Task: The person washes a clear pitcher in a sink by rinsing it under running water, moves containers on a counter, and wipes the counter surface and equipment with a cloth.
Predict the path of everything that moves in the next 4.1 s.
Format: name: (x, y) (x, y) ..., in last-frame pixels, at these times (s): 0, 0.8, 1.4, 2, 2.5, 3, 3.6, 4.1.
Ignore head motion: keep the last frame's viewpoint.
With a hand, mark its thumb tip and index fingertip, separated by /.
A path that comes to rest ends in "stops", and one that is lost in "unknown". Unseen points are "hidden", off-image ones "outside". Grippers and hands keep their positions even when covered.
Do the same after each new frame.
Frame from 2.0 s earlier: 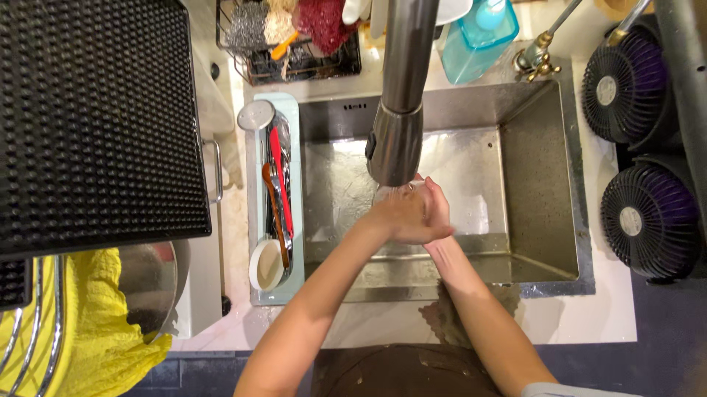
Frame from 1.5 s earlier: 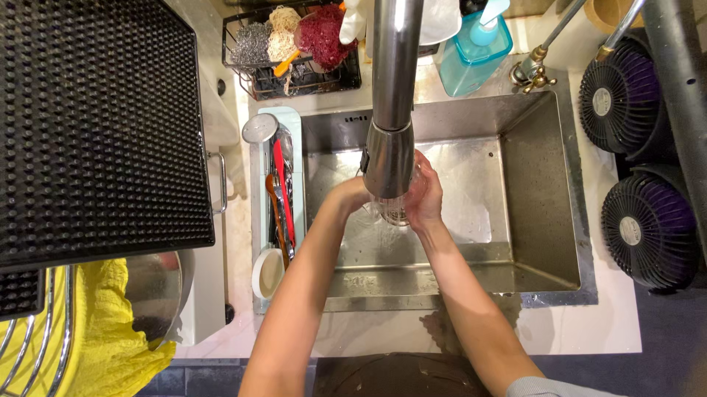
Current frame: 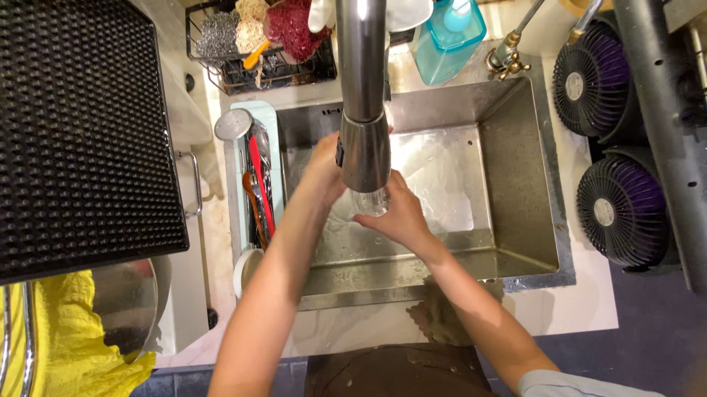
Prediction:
clear pitcher with handle: (371, 198) (420, 210) (381, 286) hidden hidden hidden hidden hidden
left hand: (361, 131)/(377, 131) (343, 191)/(334, 168) (359, 315)/(355, 298) unknown
right hand: (357, 218)/(372, 167) (419, 232)/(437, 183) (424, 301)/(387, 256) (354, 256)/(339, 185) (363, 267)/(359, 235) (367, 132)/(369, 105) (428, 99)/(393, 99) (486, 220)/(446, 209)

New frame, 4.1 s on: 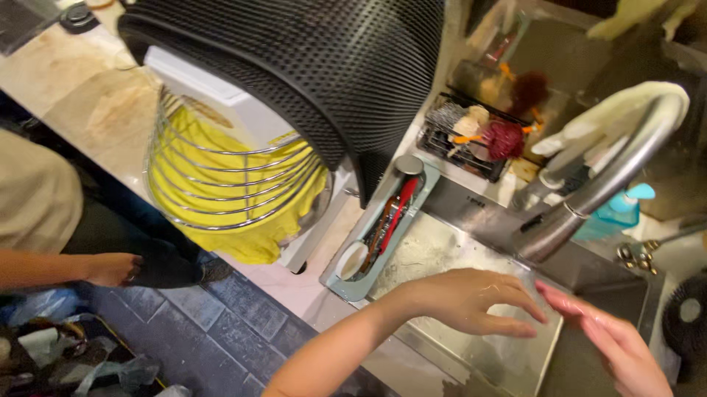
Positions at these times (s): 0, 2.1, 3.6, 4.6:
left hand: (517, 336)/(529, 323) outside outside outside
right hand: (590, 325)/(555, 303) (33, 303)/(44, 296) outside outside

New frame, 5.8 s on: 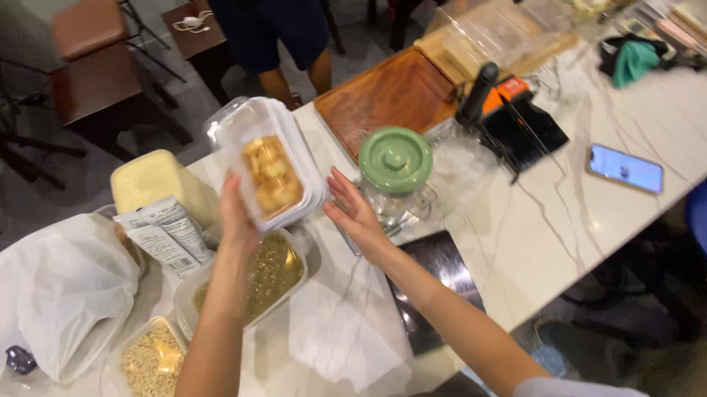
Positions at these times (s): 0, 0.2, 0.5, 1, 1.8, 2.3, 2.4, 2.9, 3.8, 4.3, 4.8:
stacked plastic containers with sliced fruit: (268, 168) (313, 139) (319, 127) stops
clear tub of green jelly: (252, 281) (252, 281) (252, 281) (252, 281) (269, 290) (273, 289) (273, 289) (273, 289) (273, 289) (289, 309) (321, 327)
clear container of oats: (152, 360) (152, 360) (152, 360) (152, 360) (152, 360) (176, 364) (173, 370) (160, 356) (272, 155) stops
left hand: (239, 182)/(242, 170) (253, 165)/(242, 156) (307, 129)/(287, 133) (246, 214)/(221, 188) (240, 368)/(236, 357) outside outside outside (259, 191)/(253, 199) (250, 309)/(253, 298) (285, 233)/(273, 211)
right hand: (328, 219)/(333, 178) (341, 248)/(350, 208) (345, 304)/(342, 266) (374, 325)/(364, 292) (328, 277)/(327, 255) (349, 323)/(342, 302) (351, 323)/(343, 302) (360, 318)/(353, 302) (368, 322)/(361, 307) (338, 333)/(336, 310) (362, 396)/(364, 336)

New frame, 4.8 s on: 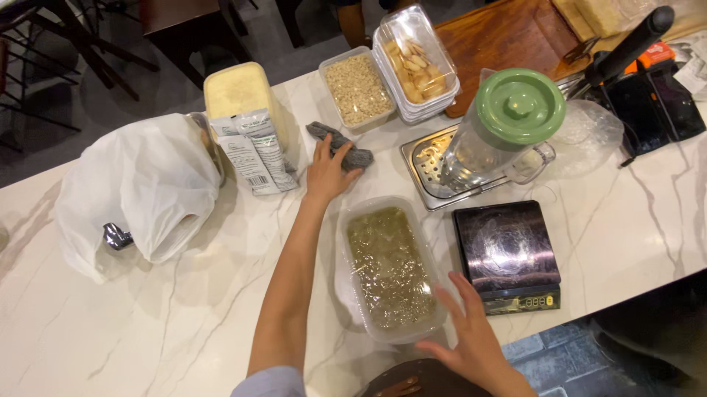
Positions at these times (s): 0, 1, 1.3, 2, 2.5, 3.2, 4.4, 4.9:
clear tub of green jelly: (390, 269) (400, 192) (399, 184) stops
grey cloth: (342, 148) (292, 316) stops
tall pale yellow tub: (240, 96) (240, 96) (239, 93) (250, 101) (279, 100) (305, 93) stops
purple and silver packet: (247, 157) (247, 157) (247, 157) (247, 157) (277, 232) (273, 232) (326, 141) (334, 141)
silver printed packet: (271, 148) (271, 148) (271, 148) (271, 148) (271, 148) (271, 148) (323, 123) (338, 121)
left hand: (355, 173)/(348, 147) (255, 222)/(242, 212) (197, 93)/(199, 92) (226, 125)/(225, 106) (252, 121)/(256, 105) (255, 123)/(250, 116) (322, 172)/(297, 147) (335, 151)/(299, 146)
right hand: (421, 341)/(436, 286) (383, 251)/(368, 228) (382, 248)/(369, 223) (374, 253)/(364, 220) (308, 272)/(294, 251) (303, 254)/(292, 246) (346, 140)/(339, 116) (358, 140)/(354, 100)

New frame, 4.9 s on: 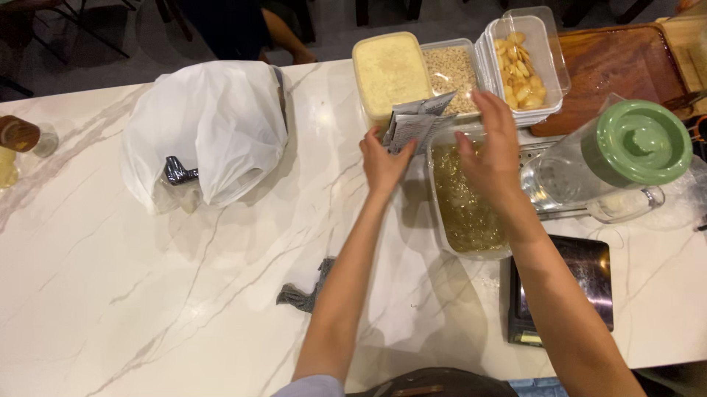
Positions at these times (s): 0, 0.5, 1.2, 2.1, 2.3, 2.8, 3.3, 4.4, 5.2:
grey cloth: (309, 289) (332, 297) (411, 299) outside outside outside outside hidden hidden
left hand: (413, 140)/(375, 126) (344, 328)/(318, 287) (403, 309)/(422, 297) (241, 380)/(240, 368) outside outside outside unknown
right hand: (459, 135)/(475, 92) (506, 317)/(518, 297) (488, 351)/(491, 330) (325, 372)/(315, 344) outside/(211, 373) outside outside unknown

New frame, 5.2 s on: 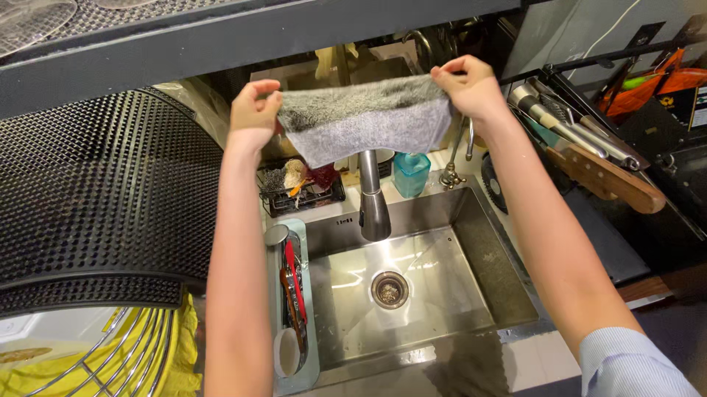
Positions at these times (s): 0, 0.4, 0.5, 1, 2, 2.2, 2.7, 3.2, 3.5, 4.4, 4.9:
steel pull-out faucet spray head: (374, 215) (374, 215) (374, 215) (374, 215) (375, 207) (370, 211) (357, 267) (342, 270) (342, 266) (432, 262) (436, 266)
left hand: (280, 98)/(280, 90) (331, 207)/(329, 200) (351, 239)/(351, 234) (366, 231)/(383, 228) (385, 234)/(382, 228) (363, 236)/(369, 237) (368, 271)/(361, 250) (348, 276)/(345, 259) (349, 274)/(345, 255) (441, 264)/(428, 246) (385, 223)/(384, 206)
right hand: (436, 73)/(442, 75) (387, 195)/(386, 186) (376, 206)/(375, 192) (370, 231)/(368, 225) (367, 214)/(378, 191) (356, 221)/(375, 192) (346, 290)/(360, 264) (346, 313)/(351, 278) (360, 313)/(364, 281) (430, 293)/(435, 253) (427, 282)/(438, 255)

